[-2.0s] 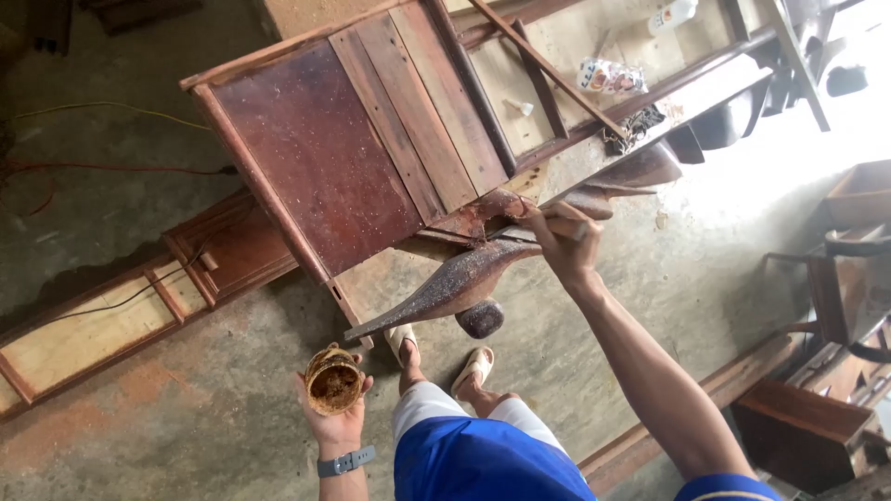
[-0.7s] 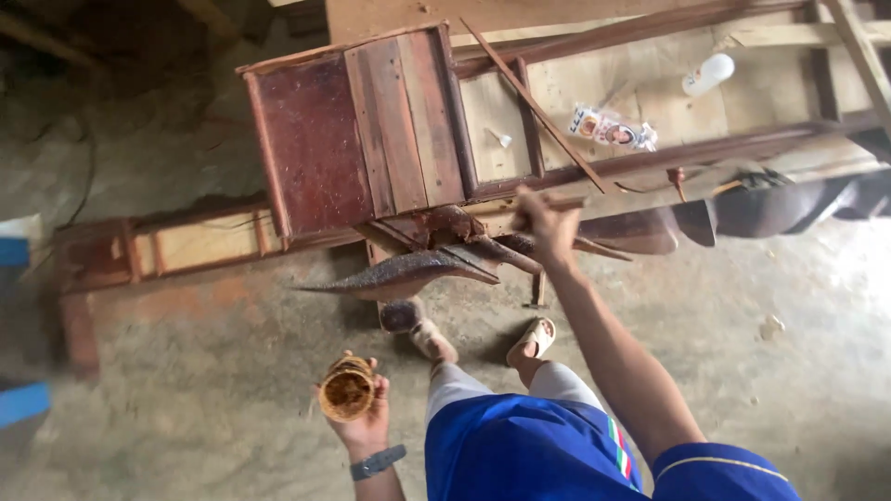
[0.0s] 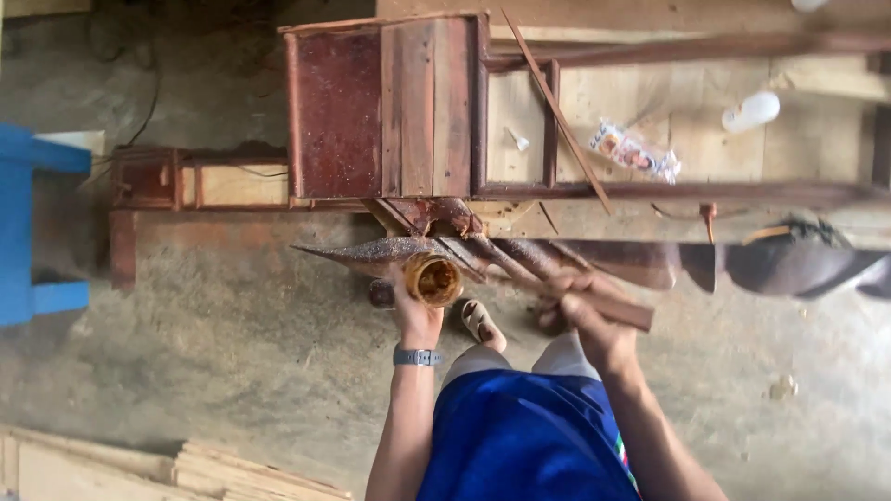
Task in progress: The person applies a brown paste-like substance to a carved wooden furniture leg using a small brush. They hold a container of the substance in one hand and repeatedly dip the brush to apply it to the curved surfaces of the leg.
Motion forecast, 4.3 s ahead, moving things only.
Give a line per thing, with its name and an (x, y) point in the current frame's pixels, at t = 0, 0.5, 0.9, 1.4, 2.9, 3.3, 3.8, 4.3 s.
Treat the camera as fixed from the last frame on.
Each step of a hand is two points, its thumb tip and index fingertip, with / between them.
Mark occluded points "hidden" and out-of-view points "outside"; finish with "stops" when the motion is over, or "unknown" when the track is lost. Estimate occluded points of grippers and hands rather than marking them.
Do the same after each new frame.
small jar of brown paste: (433, 280) (501, 306) (499, 294) (475, 294) (530, 418) (550, 424) (555, 438) (554, 422)
tapered wooden applicator stick: (585, 296) (585, 301) (589, 276) (559, 244) (439, 183) (433, 199) (428, 202) (441, 202)
left hand: (391, 268)/(415, 258) (461, 287)/(473, 278) (460, 293)/(473, 277) (430, 304)/(445, 284) (509, 446)/(515, 409) (532, 456)/(535, 417) (538, 471)/(539, 426) (538, 455)/(540, 414)
right hand: (547, 299)/(551, 277) (566, 306)/(560, 305) (576, 275)/(561, 282) (550, 241)/(540, 250) (423, 194)/(435, 205) (419, 207)/(435, 208) (412, 209)/(425, 212) (430, 213)/(442, 213)

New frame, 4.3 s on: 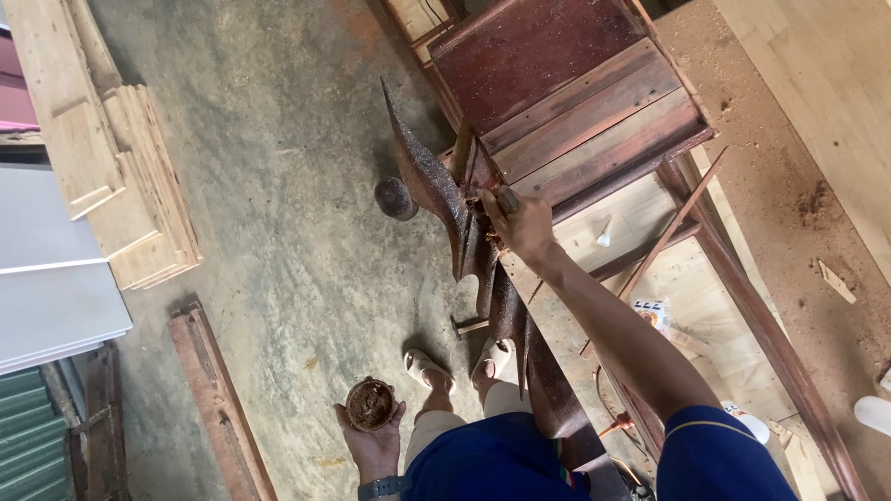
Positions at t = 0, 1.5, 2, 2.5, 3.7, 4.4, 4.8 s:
small jar of brown paste: (370, 404) (360, 418) (369, 410) stops
tapered wooden applicator stick: (504, 199) (490, 190) (486, 193) (469, 194) (479, 186) (492, 190) (485, 189)
left hand: (335, 407)/(370, 387) (326, 423)/(362, 400) (333, 412)/(369, 391) (335, 413)/(369, 393) (334, 419)/(362, 400) (333, 429)/(360, 409) (332, 423)/(362, 402)
right hand: (488, 196)/(493, 205) (464, 198)/(472, 193) (469, 209)/(474, 211) (456, 206)/(458, 210) (465, 180)/(473, 200) (479, 201)/(477, 201) (463, 202)/(464, 201)

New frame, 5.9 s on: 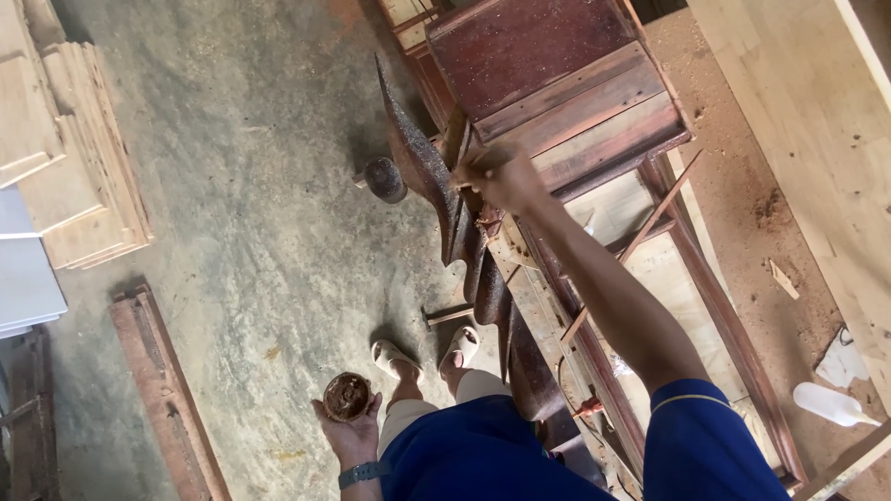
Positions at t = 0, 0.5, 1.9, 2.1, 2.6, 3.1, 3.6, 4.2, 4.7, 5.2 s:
small jar of brown paste: (347, 397) (348, 330) (280, 256) (273, 262) (277, 315) (279, 398) (287, 405) (299, 409) stops
tapered wooden applicator stick: (484, 164) (548, 198) (542, 238) (545, 257) (529, 275) (547, 251) (532, 262) (546, 246) (549, 243) (526, 258)
left hand: (311, 401)/(344, 382) (309, 326)/(356, 306) (251, 237)/(298, 241) (244, 243)/(291, 248) (246, 302)/(291, 301) (246, 397)/(293, 381) (252, 405)/(301, 387) (265, 409)/(315, 394) stops
right hand: (460, 172)/(464, 192) (519, 179)/(511, 201) (538, 233)/(555, 241) (540, 250)/(540, 251) (517, 272)/(521, 270) (530, 242)/(535, 240) (517, 261)/(521, 258) (532, 236)/(532, 237) (540, 231)/(535, 233) (511, 254)/(510, 253)

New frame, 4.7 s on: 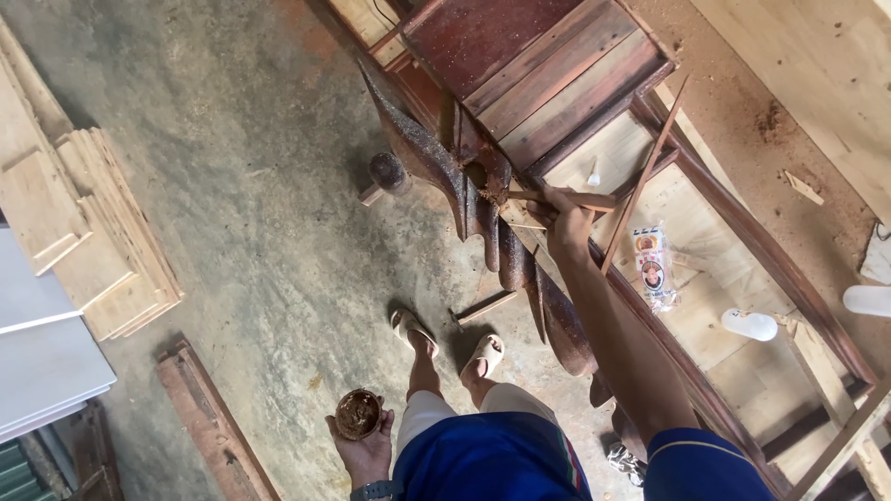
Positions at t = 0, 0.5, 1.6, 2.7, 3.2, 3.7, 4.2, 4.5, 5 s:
small jar of brown paste: (358, 413) (355, 419) (363, 421) (367, 425) (369, 425) (362, 425) (351, 431) (359, 415) (448, 296)
tapered wooden applicator stick: (560, 199) (540, 214) (541, 221) (509, 234) (523, 203) (492, 176) (498, 165) (504, 155) (634, 357)
left hand: (326, 418)/(367, 397) (322, 423)/(365, 401) (328, 425)/(366, 405) (333, 430)/(369, 410) (334, 430)/(368, 410) (329, 431)/(369, 406) (319, 436)/(355, 411) (326, 413)/(362, 388) (411, 278)/(438, 272)
right hand: (548, 189)/(543, 192) (525, 214)/(524, 214) (527, 228)/(529, 219) (507, 243)/(504, 232) (515, 205)/(511, 199) (491, 178)/(486, 184) (456, 186)/(463, 190) (483, 157)/(500, 185) (574, 330)/(577, 323)

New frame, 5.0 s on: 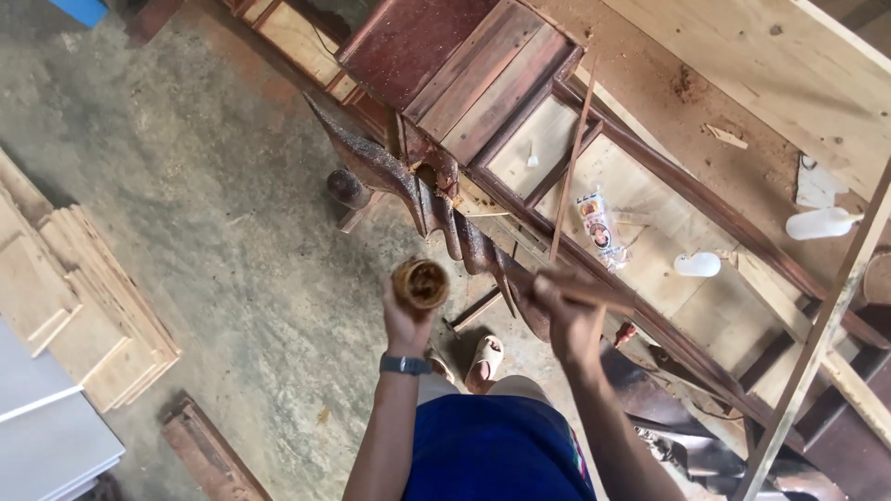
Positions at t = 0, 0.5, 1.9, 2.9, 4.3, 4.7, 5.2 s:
small jar of brown paste: (420, 284) (432, 268) (396, 258) (334, 309) (445, 284) (453, 272) (467, 264)
tapered wooden applicator stick: (582, 294) (483, 302) (552, 196) (477, 179) (500, 285) (517, 269) (504, 265)
left hand: (382, 273)/(407, 264) (407, 229)/(425, 235) (370, 244)/(399, 228) (309, 297)/(343, 287) (424, 278)/(438, 281) (438, 264)/(447, 265) (456, 255)/(457, 257)
right hand: (524, 280)/(529, 275) (454, 288)/(458, 295) (535, 182)/(534, 191) (467, 169)/(468, 168) (496, 282)/(503, 276) (514, 273)/(520, 264) (503, 273)/(506, 264)

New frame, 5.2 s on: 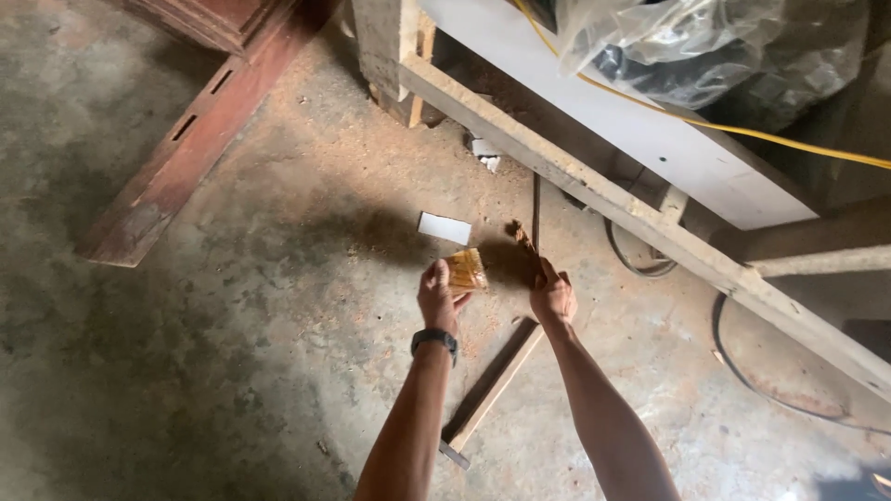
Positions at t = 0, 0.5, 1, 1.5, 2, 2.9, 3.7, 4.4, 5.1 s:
small jar of brown paste: (465, 271) (483, 267) (473, 270) (426, 274) hidden hidden hidden hidden hidden
tapered wooden applicator stick: (536, 260) (518, 286) (514, 300) (494, 320) hidden hidden hidden hidden hidden
left hand: (439, 256)/(437, 262) (471, 249)/(459, 254) (453, 252)/(450, 263) (384, 257)/(390, 260) unknown
right hand: (539, 277)/(538, 258) (523, 309)/(523, 299) (520, 315)/(516, 308) (500, 346)/(496, 326) unknown

